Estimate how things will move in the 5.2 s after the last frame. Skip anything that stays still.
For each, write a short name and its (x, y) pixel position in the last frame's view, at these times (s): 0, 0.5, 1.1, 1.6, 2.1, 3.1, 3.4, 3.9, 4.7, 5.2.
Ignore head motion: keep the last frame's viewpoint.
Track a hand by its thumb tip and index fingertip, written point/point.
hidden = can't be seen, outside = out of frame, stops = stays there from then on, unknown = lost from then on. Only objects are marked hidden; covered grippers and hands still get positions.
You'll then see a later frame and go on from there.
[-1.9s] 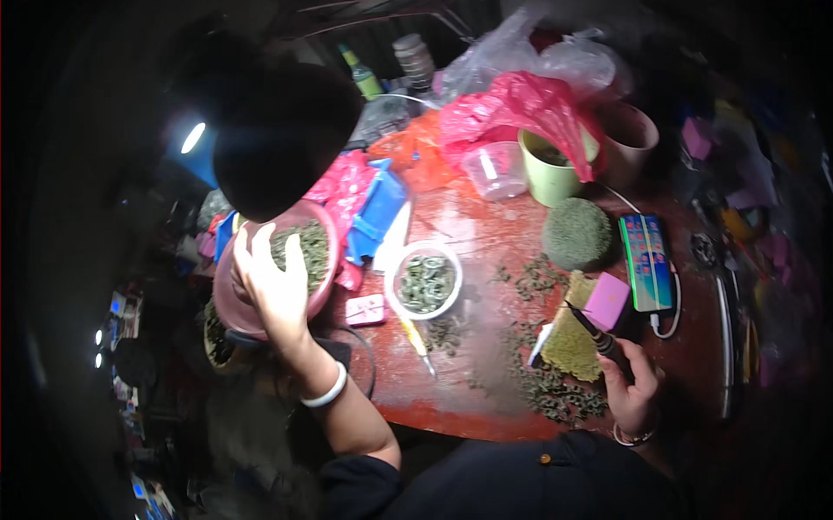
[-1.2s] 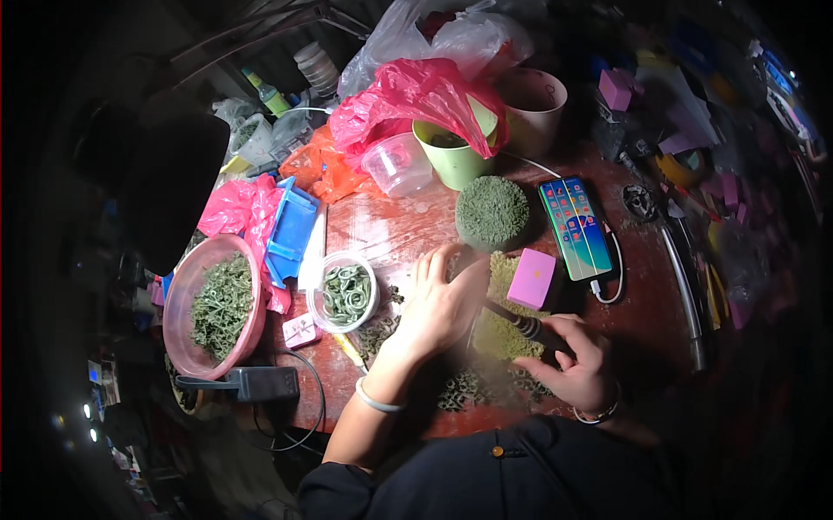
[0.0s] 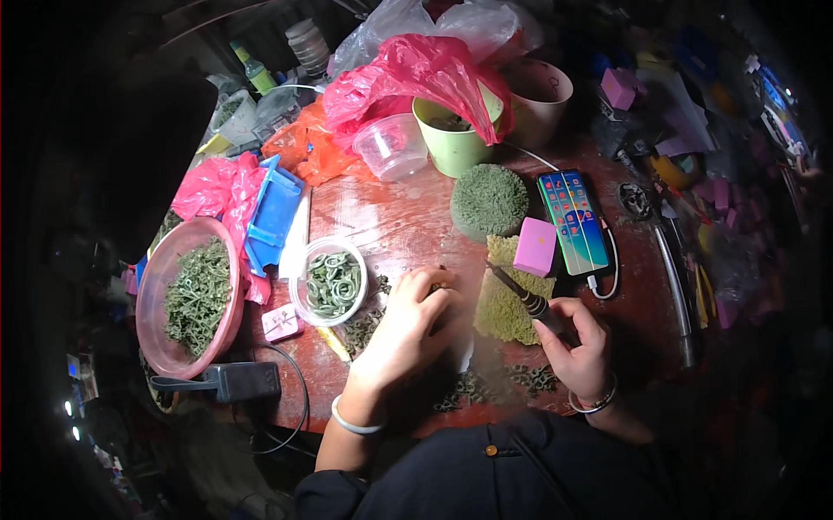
black soldering iron: (535, 305) (561, 311) (536, 316) (528, 323) (524, 326) (525, 324) (523, 323) (555, 309) (524, 328) (521, 330)
small green wax piece: hidden (445, 297) (455, 300) (455, 310) (455, 312) (455, 310) (455, 309) (453, 310) (455, 300) (455, 302)
left hand: (454, 325)/(454, 308) (447, 309)/(447, 290) (442, 300)/(451, 285) (441, 301)/(456, 293) (441, 300)/(456, 291) (442, 301)/(455, 294) (441, 300)/(454, 294) (440, 301)/(454, 293) (439, 300)/(452, 284) (438, 303)/(451, 285)
right hand: (538, 322)/(546, 311) (562, 323)/(577, 306) (535, 333)/(550, 311) (526, 337)/(539, 311) (524, 340)/(537, 315) (525, 338)/(538, 312) (524, 338)/(537, 313) (557, 324)/(569, 303) (522, 341)/(535, 316) (521, 343)/(531, 318)

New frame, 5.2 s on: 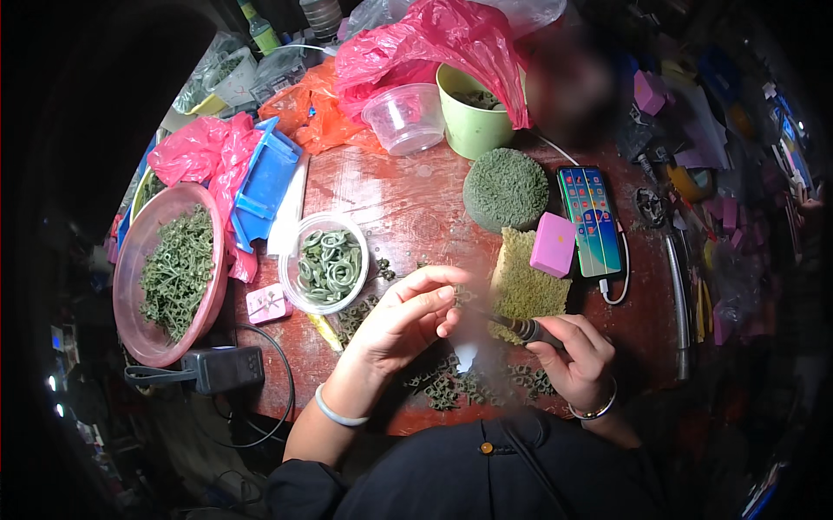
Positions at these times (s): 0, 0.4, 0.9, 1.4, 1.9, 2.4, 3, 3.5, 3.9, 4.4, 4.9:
black soldering iron: (528, 330) (528, 330) (562, 313) (536, 323) (535, 321) (572, 311) (565, 310) (571, 296) (565, 304) (560, 311) (546, 319)
left hand: (444, 296)/(459, 277) (444, 296)/(461, 277) (440, 294)/(453, 279) (443, 283)/(454, 281) (442, 291)/(453, 280) (455, 294)/(449, 273) (461, 301)/(459, 280) (436, 285)/(429, 278) (449, 309)/(439, 293) (442, 287)/(453, 278) (446, 299)/(461, 281)
right hand: (527, 343)/(541, 319) (526, 342)/(540, 318) (566, 329)/(581, 307) (534, 336)/(548, 313) (532, 336)/(548, 312) (574, 327)/(589, 306) (568, 326)/(584, 308) (569, 310)/(584, 294) (565, 319)/(581, 300) (562, 325)/(576, 308) (542, 332)/(557, 305)

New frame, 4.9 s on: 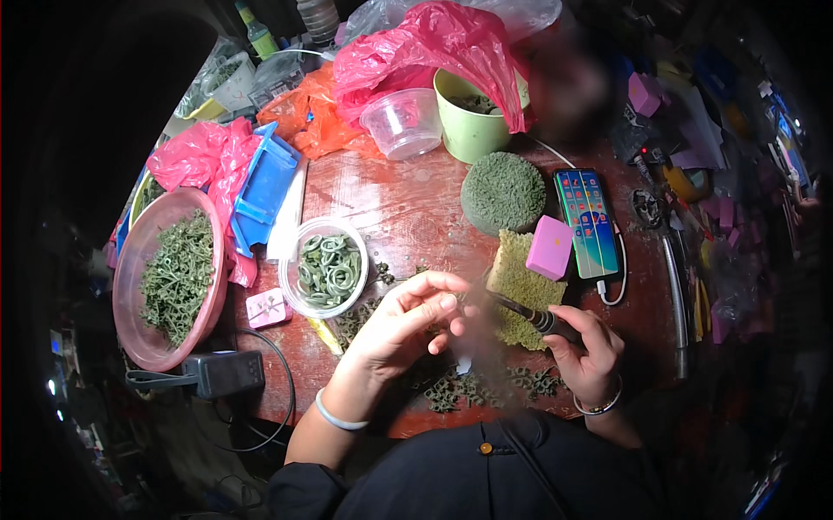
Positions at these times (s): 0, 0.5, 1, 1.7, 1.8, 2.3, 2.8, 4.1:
black soldering iron: (544, 321) (557, 308) (557, 311) (533, 327) (533, 327) (539, 327) (534, 329) hidden
left hand: (445, 302)/(459, 284) (463, 312)/(462, 288) (461, 313)/(458, 296) (464, 316)/(464, 298) (463, 318)/(464, 299) (463, 317)/(466, 295) (473, 318)/(471, 296) (461, 317)/(472, 294)
right hand: (540, 334)/(555, 306) (558, 323)/(573, 301) (557, 325)/(571, 306) (533, 342)/(546, 315) stops

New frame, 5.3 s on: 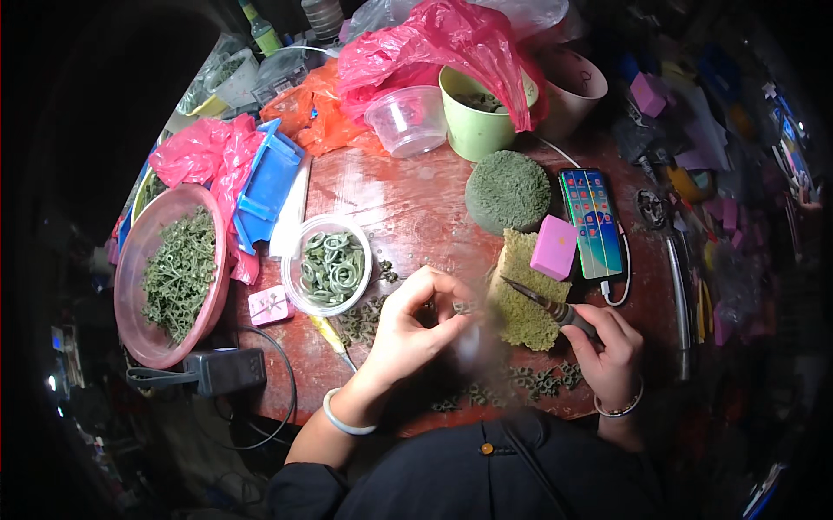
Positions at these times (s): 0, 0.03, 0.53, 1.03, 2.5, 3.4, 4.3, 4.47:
black soldering iron: (562, 313) (563, 313) (547, 317) (548, 318) (532, 332) (561, 313) (534, 331) (543, 330)
small green wax piece: (462, 308) (462, 307) (457, 287) (462, 301) (466, 313) (461, 307) stops
left hand: (470, 315)/(461, 298) (470, 317)/(463, 298) (458, 302)/(473, 291) (464, 311)/(469, 290) (467, 327)/(475, 310) (461, 320)/(469, 301) (463, 319)/(471, 293) (460, 319)/(468, 293)
right hand: (563, 327)/(577, 304) (562, 328)/(576, 305) (546, 333)/(561, 308) (546, 332)/(561, 308) (531, 346)/(546, 319) (564, 326)/(579, 306) (535, 346)/(549, 320) (538, 345)/(554, 318)

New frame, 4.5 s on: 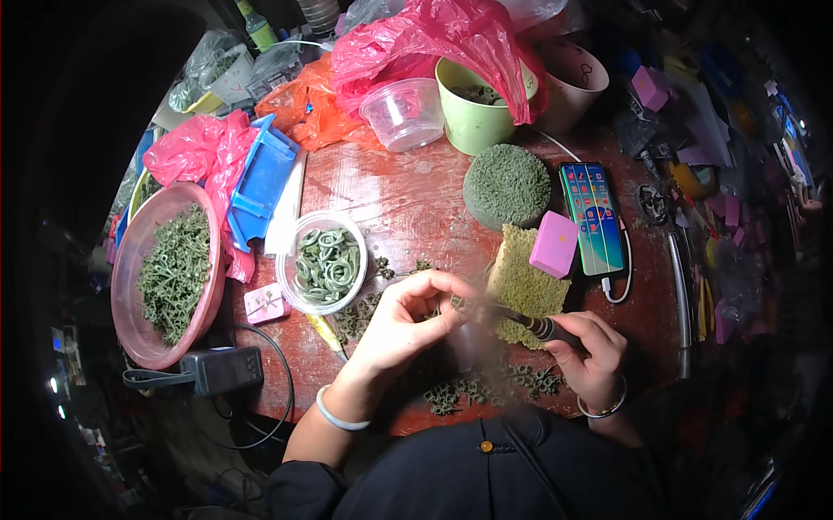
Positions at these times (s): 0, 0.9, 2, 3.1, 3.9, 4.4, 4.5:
black soldering iron: (543, 328) (546, 327) (569, 306) (571, 310) (554, 322) (544, 313) (545, 313)
left hand: (459, 316)/(467, 290) (458, 313)/(464, 296) (445, 289)/(433, 279) (448, 298)/(442, 292) (449, 300)/(458, 276) (451, 306)/(464, 269) (453, 306)/(465, 271)
right hand: (538, 343)/(554, 315) (544, 340)/(557, 315) (567, 320)/(583, 302) (573, 324)/(589, 305) (550, 334)/(567, 310) (543, 329)/(559, 303) (544, 328)/(559, 303)

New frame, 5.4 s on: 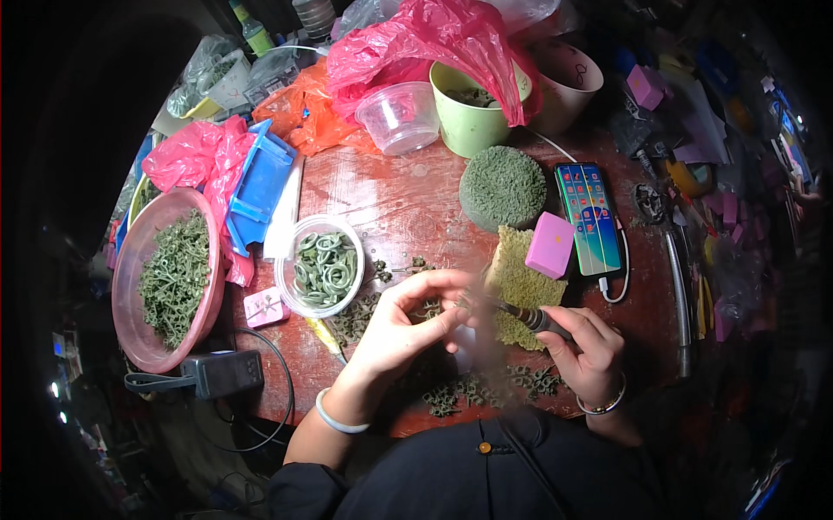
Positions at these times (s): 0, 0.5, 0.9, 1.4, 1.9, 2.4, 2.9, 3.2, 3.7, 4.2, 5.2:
black soldering iron: (536, 318) (543, 317) (540, 318) (540, 317) (541, 317) (538, 321) (537, 322) (536, 322) (536, 323) (562, 308) (537, 324)
small green wax piece: (465, 303) (465, 301) (466, 301) (465, 301) (464, 301) (455, 301) (456, 302) (456, 302) (456, 302) (449, 294) (461, 309)
left hand: (461, 314)/(468, 280) (462, 315)/(467, 279) (462, 317)/(464, 280) (462, 317)/(463, 280) (461, 315)/(466, 279) (458, 312)/(474, 287) (461, 315)/(475, 290) (460, 315)/(476, 290) (460, 314)/(475, 292) (458, 311)/(472, 288) (463, 321)/(471, 303)

